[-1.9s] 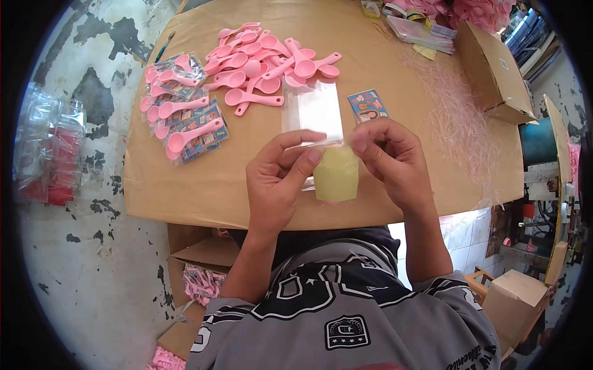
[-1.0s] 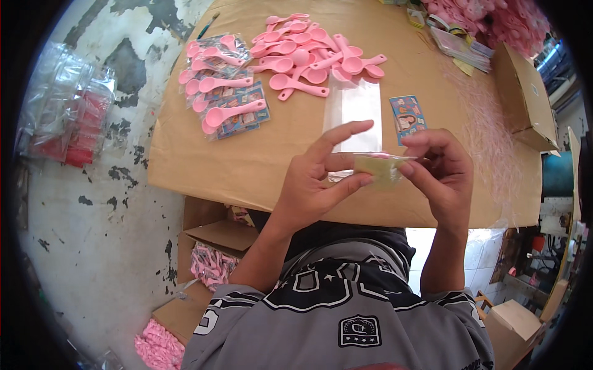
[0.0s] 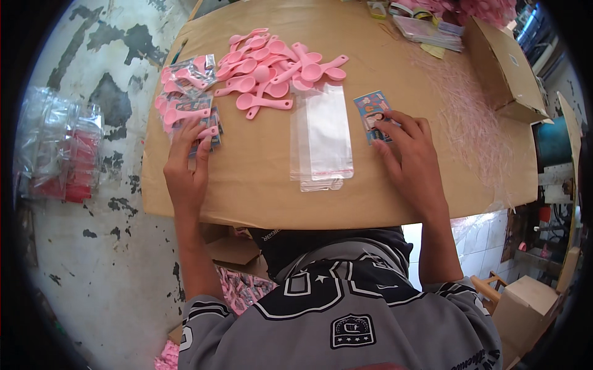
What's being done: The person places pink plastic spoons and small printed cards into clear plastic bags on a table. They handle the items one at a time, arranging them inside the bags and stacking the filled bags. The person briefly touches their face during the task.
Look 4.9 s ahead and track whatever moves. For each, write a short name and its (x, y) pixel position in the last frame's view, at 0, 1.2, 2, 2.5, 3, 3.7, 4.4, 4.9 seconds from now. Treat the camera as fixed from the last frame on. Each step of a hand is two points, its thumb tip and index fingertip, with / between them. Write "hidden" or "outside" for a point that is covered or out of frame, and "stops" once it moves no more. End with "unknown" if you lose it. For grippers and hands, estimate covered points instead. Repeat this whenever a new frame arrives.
clear plastic bag: hidden (261, 139) (282, 127) (297, 137) (319, 135) (307, 127) (330, 134) (323, 144)
blue printed card with yellow back: (374, 117) (367, 140) (341, 146) (334, 155) (330, 134) (328, 131) (334, 136) (317, 143)
left hand: (212, 142)/(205, 125) (258, 140)/(244, 119) (288, 127)/(264, 106) (303, 129)/(278, 106) (327, 141)/(292, 108) (301, 125)/(277, 97) (329, 131)/(287, 95) (311, 118)/(312, 83)
right hand: (380, 145)/(383, 123) (386, 149)/(391, 134) (361, 152)/(360, 149) (350, 164)/(345, 159) (356, 140)/(356, 131) (352, 146)/(360, 130) (359, 142)/(359, 131) (341, 150)/(348, 154)

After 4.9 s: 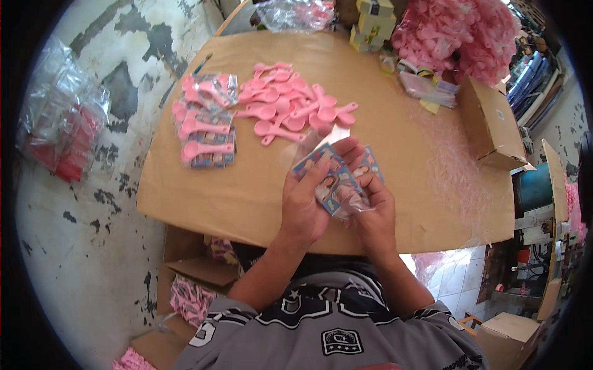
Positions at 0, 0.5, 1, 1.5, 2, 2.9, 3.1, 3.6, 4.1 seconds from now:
clear plastic bag: (329, 180) (311, 189) (280, 187) (264, 178) (265, 174) (319, 185) (316, 187) (355, 202) (343, 196)
blue printed card with yellow back: (326, 179) (309, 185) (279, 185) (260, 176) (262, 171) (315, 181) (312, 180) (340, 196) (340, 204)
pink plastic spoon: hidden hidden (341, 113) (374, 117) (355, 197) (312, 176) (308, 177) (338, 189) (345, 184)
pink plastic spoon: hidden hidden hidden (366, 108) (394, 139) stops
left hand: (325, 157)/(327, 127) (305, 156)/(312, 141) (259, 160)/(272, 148) (235, 155)/(248, 142) (233, 151)/(246, 137) (296, 149)/(317, 140) (295, 149)/(317, 138) (309, 162)/(330, 152) (349, 185)/(347, 157)
right hand: (342, 188)/(347, 192) (350, 214)/(351, 206) (354, 115)/(345, 104) (385, 123)/(386, 115) (383, 202)/(384, 199) (344, 212)/(349, 182) (371, 213)/(364, 192) (357, 199)/(350, 184) (378, 175)/(393, 151)

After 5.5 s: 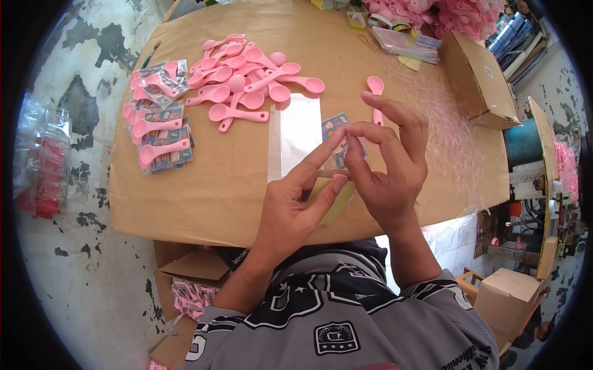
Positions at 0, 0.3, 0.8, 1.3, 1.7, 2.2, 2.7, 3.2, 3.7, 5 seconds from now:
clear plastic bag: (332, 188) (337, 190) (339, 193) (336, 194) (325, 183) (331, 181) (335, 193) (325, 196) (308, 171) (180, 177)
blue printed card with yellow back: (332, 198) (336, 201) (337, 203) (335, 200) (325, 186) (331, 184) (331, 194) (325, 196) (308, 171) (183, 177)
pink plastic spoon: hidden hidden hidden (338, 177) (325, 162) (331, 159) (329, 165) (322, 165) (309, 164) (180, 175)
blue printed card with yellow back: (339, 136) (339, 136) (339, 136) (339, 136) (339, 136) (339, 136) (339, 136) (339, 136) (339, 136) (353, 148)
left hand: (341, 185)/(330, 135) (341, 190)/(330, 140) (343, 191)/(334, 141) (341, 183)/(333, 141) (326, 166)/(326, 147) (320, 168)/(321, 147) (305, 177)/(311, 167) (304, 179)/(299, 163) (284, 189)/(286, 160) (255, 157)/(246, 148)
right hand: (354, 139)/(356, 125) (361, 146)/(365, 129) (360, 147)/(365, 136) (431, 115)/(440, 112) (397, 150)/(398, 138) (352, 160)/(346, 152) (355, 161)/(347, 157) (350, 175)/(343, 169) (368, 164)/(378, 133) (359, 163)/(371, 133)

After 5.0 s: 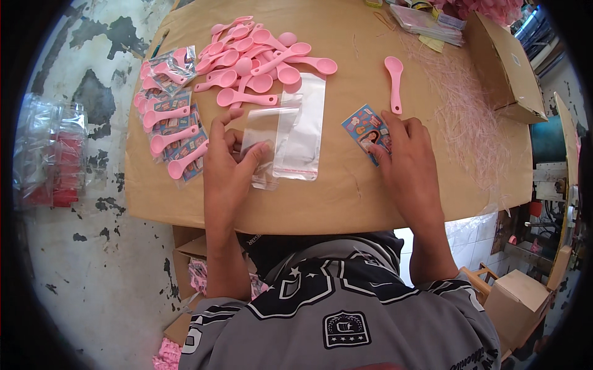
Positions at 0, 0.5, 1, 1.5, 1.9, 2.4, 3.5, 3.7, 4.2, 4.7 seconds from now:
blue printed card with yellow back: (369, 133) (376, 138) (376, 139) (339, 125) (328, 129) (323, 130) (300, 143) (299, 146) (285, 158) (285, 149)
clear plastic bag: (262, 139) (253, 139) (237, 139) (260, 134) (221, 130) (256, 144) (290, 146) (288, 150) (284, 171) (284, 159)
clear plastic bag: (264, 153) (258, 150) (247, 151) (273, 143) (245, 123) (274, 154) (247, 136) (245, 134) (275, 152) (275, 152)
left hand: (264, 142)/(255, 133) (256, 143)/(262, 139) (229, 142)/(238, 137) (270, 143)/(281, 129) (221, 133)/(211, 112) (249, 134)/(253, 113) (297, 144)/(302, 124) (309, 155)/(308, 123) (259, 142)/(253, 95) (269, 133)/(284, 106)
right hand: (375, 150)/(388, 119) (385, 149)/(395, 128) (381, 154)/(386, 136) (338, 133)/(335, 138) (327, 146)/(329, 143) (331, 141)/(329, 138) (330, 156)/(333, 143) (325, 154)/(326, 144) (306, 172)/(316, 173) (306, 163)/(328, 151)

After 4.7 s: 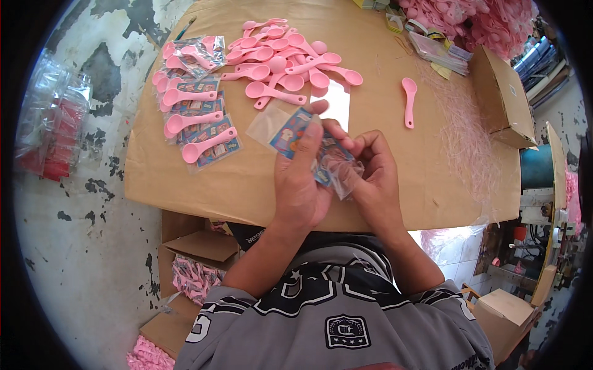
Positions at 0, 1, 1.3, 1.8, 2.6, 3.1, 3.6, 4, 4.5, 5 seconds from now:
pink plastic spoon: (410, 102) (409, 101) (386, 120) (378, 140) (311, 144) (304, 134) (349, 155) hidden hidden hidden
blue printed card with yellow back: (310, 146) (264, 141) (269, 139) (269, 134) (313, 143) (311, 137) (343, 165) (354, 175) (360, 195) (355, 188)
clear plastic bag: (315, 153) (272, 150) (277, 147) (280, 141) (318, 147) (320, 151) (361, 187) (361, 151) (363, 182) (357, 181)
left hand: (310, 125)/(322, 104) (251, 117)/(266, 107) (256, 115)/(270, 106) (253, 111)/(269, 99) (284, 120)/(312, 103) (297, 108)/(321, 94) (320, 122)/(354, 118) (359, 148)/(357, 123) (370, 175)/(366, 127) (361, 164)/(360, 137)
right hand: (334, 160)/(354, 152) (404, 119)/(408, 105) (390, 152)/(395, 144) (398, 148)/(403, 140) (352, 172)/(353, 155) (372, 186)/(374, 161) (362, 178)/(353, 161) (365, 163)/(377, 120) (388, 145)/(394, 126) (465, 124)/(472, 120)

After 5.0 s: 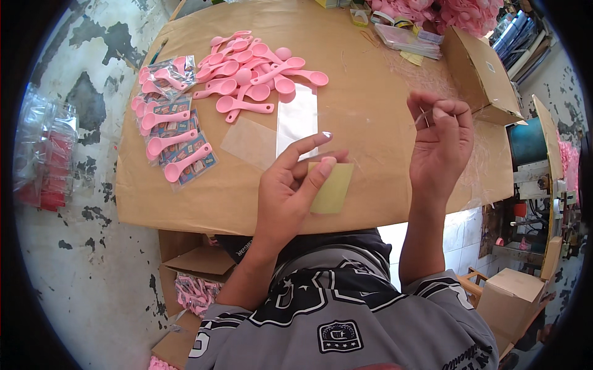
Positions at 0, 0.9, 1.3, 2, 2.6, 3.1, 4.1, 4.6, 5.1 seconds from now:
blue printed card with yellow back: (330, 188) (339, 181) (336, 183) (180, 126) (180, 131) stops
clear plastic bag: (331, 180) (340, 180) (336, 182) (178, 128) stops
bundle of printed cards: hidden hidden hidden hidden hidden hidden outside (374, 60) (397, 75)
left hand: (330, 163)/(328, 136) (314, 169)/(315, 166) (311, 175)/(314, 167) (179, 161)/(171, 131) (293, 213)/(300, 177) (290, 185)/(290, 159) (286, 195)/(288, 177) stops
right hand: (436, 108)/(443, 102) (362, 158)/(357, 160) (358, 166)/(358, 167) (389, 141)/(395, 130) (354, 210)/(283, 176) (380, 209)/(367, 171) outside (369, 51)/(382, 48) (382, 81)/(396, 75)

